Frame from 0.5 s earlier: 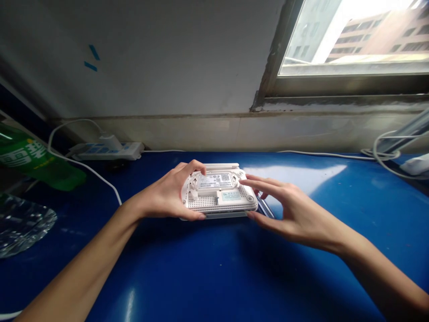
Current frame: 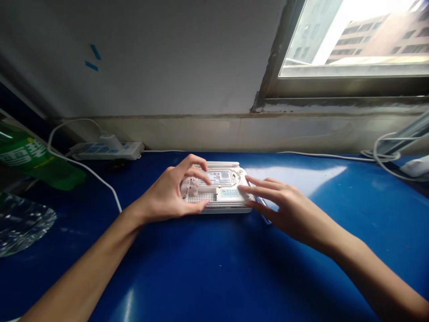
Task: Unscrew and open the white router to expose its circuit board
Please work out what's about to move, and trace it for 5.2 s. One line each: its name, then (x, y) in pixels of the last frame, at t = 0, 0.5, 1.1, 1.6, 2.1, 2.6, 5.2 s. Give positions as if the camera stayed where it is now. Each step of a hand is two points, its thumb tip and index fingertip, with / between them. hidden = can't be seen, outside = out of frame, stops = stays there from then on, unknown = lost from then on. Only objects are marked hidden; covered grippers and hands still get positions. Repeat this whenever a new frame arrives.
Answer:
white perforated router cover: (216, 186) (216, 187) (218, 191) (218, 197) (219, 195) (217, 196) (207, 199)
white router base shell with antennas: (217, 196) (216, 197) (218, 202) (217, 207) (219, 206) (216, 206) (206, 209)
left hand: (207, 207)/(208, 175) (204, 214)/(208, 168) (199, 218)/(206, 171) (196, 221)/(210, 176) (197, 220)/(208, 176) (190, 217)/(205, 176) (197, 232)/(214, 180)
right hand: (250, 201)/(237, 188) (245, 208)/(237, 179) (245, 221)/(232, 173) (246, 215)/(232, 179) (257, 216)/(233, 182) (259, 187)/(252, 179) (262, 208)/(247, 208)

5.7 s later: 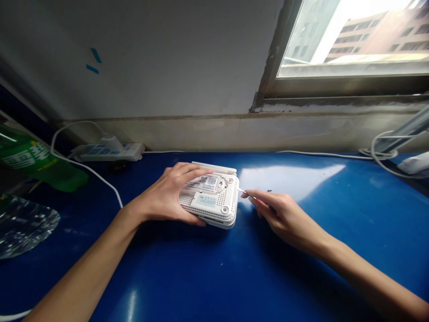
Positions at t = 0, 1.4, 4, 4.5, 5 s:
white perforated router cover: (208, 195) (204, 180) (205, 188) (206, 188) (203, 173)
screwdriver with clear and red handle: (259, 201) (252, 191) (266, 217) stops
left hand: (201, 225)/(212, 175) (209, 207)/(209, 162) (188, 206)/(208, 174) (185, 208)/(199, 173) (182, 183)/(187, 157)
right hand: (253, 200)/(240, 198) (253, 192)/(248, 185) (227, 244)/(209, 224) (225, 223)/(212, 175) (228, 185)/(221, 165)

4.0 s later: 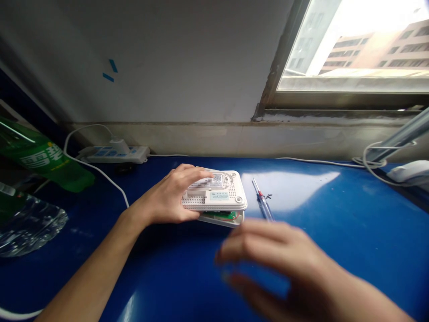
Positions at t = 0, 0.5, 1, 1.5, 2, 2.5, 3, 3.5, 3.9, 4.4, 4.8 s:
white perforated router cover: (211, 191) (212, 191) (211, 176) (195, 153) (194, 152) (187, 168) (190, 171) (198, 180) (200, 182) stops
left hand: (195, 208)/(215, 178) (192, 210)/(206, 176) (192, 186)/(196, 162) (182, 158)/(175, 159) (183, 157)/(174, 148) (178, 158)/(169, 154) (179, 166)/(172, 142) (184, 164)/(186, 145) (194, 166)/(187, 149) stops
right hand: (238, 239)/(222, 221) (231, 224)/(218, 179) (234, 188)/(227, 170) (221, 238)/(233, 159) (228, 252)/(221, 175) (237, 217)/(229, 168) (216, 176)/(217, 175) (219, 174)/(220, 175) (217, 175)/(219, 173) (217, 175)/(218, 177) (221, 177)/(222, 179)

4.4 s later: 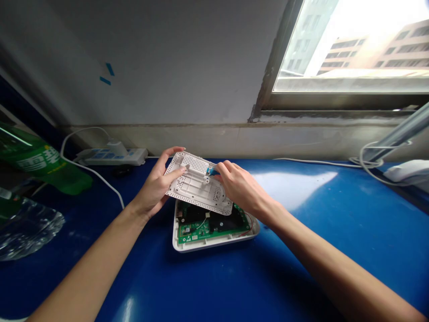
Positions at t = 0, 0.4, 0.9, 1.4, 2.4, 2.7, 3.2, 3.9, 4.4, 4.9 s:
white perforated router cover: (199, 182) (199, 182) (190, 175) (185, 165) (228, 162) (247, 156) (280, 171) (304, 180) (322, 176) (316, 178)
white router base shell with antennas: (214, 219) (214, 219) (214, 219) (214, 219) (214, 219) (216, 220) (215, 212) (214, 214) (210, 211) (210, 211)
green circuit board: (212, 218) (212, 218) (212, 218) (212, 218) (212, 218) (215, 215) (212, 208) (211, 211) (207, 208) (207, 208)
small blue fiber connector: (216, 172) (216, 172) (224, 162) (230, 185) (230, 177) stops
left hand: (191, 167)/(184, 150) (189, 166)/(183, 149) (178, 162)/(172, 144) (167, 157)/(160, 142) (198, 166)/(178, 145) (223, 243)/(226, 193) (218, 245)/(226, 188) (243, 199)/(236, 182) (273, 205)/(266, 189) (280, 218)/(272, 198)
right hand: (214, 176)/(215, 178) (218, 178)/(218, 180) (225, 166)/(224, 167) (232, 189)/(232, 184) (245, 186)/(235, 137) (262, 177)/(254, 137) (298, 193)/(292, 157) (318, 195)/(310, 167) (331, 195)/(321, 166) unknown

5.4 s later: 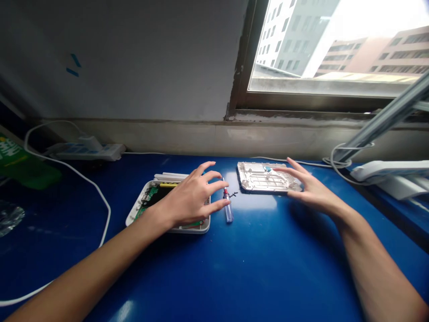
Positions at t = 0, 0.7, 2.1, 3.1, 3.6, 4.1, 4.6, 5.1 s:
white perforated router cover: (269, 177) (234, 170) stops
white router base shell with antennas: (169, 207) (169, 203) (168, 203) (163, 197) (164, 199) (160, 197) (159, 190) (158, 196)
green circuit board: (166, 204) (169, 200) (172, 202) (170, 197) (172, 198) (172, 196) (173, 190) (173, 195)
screwdriver with clear and red handle: (227, 199) (227, 199) (214, 189) (215, 194) (215, 196) (217, 201) (219, 206) (217, 194)
left hand: (228, 203)/(228, 187) (164, 210)/(174, 185) (174, 229)/(181, 187) (175, 221)/(177, 179) (176, 222)/(178, 180) (172, 218)/(179, 182) (157, 200)/(180, 190) (161, 204)/(178, 192)
right hand: (287, 189)/(274, 170) (219, 190)/(227, 187) (206, 189)/(212, 185) unknown

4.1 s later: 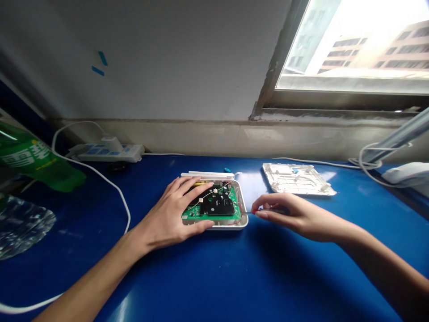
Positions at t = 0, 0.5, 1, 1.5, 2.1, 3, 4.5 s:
green circuit board: (208, 200) (209, 193) (209, 199) (211, 199) (211, 195) (214, 191) (221, 208)
screwdriver with clear and red handle: (269, 208) (274, 214) (260, 199) (261, 215) stops
left hand: (209, 223)/(212, 185) (192, 204)/(215, 193) (197, 208)/(214, 196) (207, 208)/(223, 200) (205, 208)/(221, 196) (196, 172)/(190, 155) (213, 233)/(228, 235)

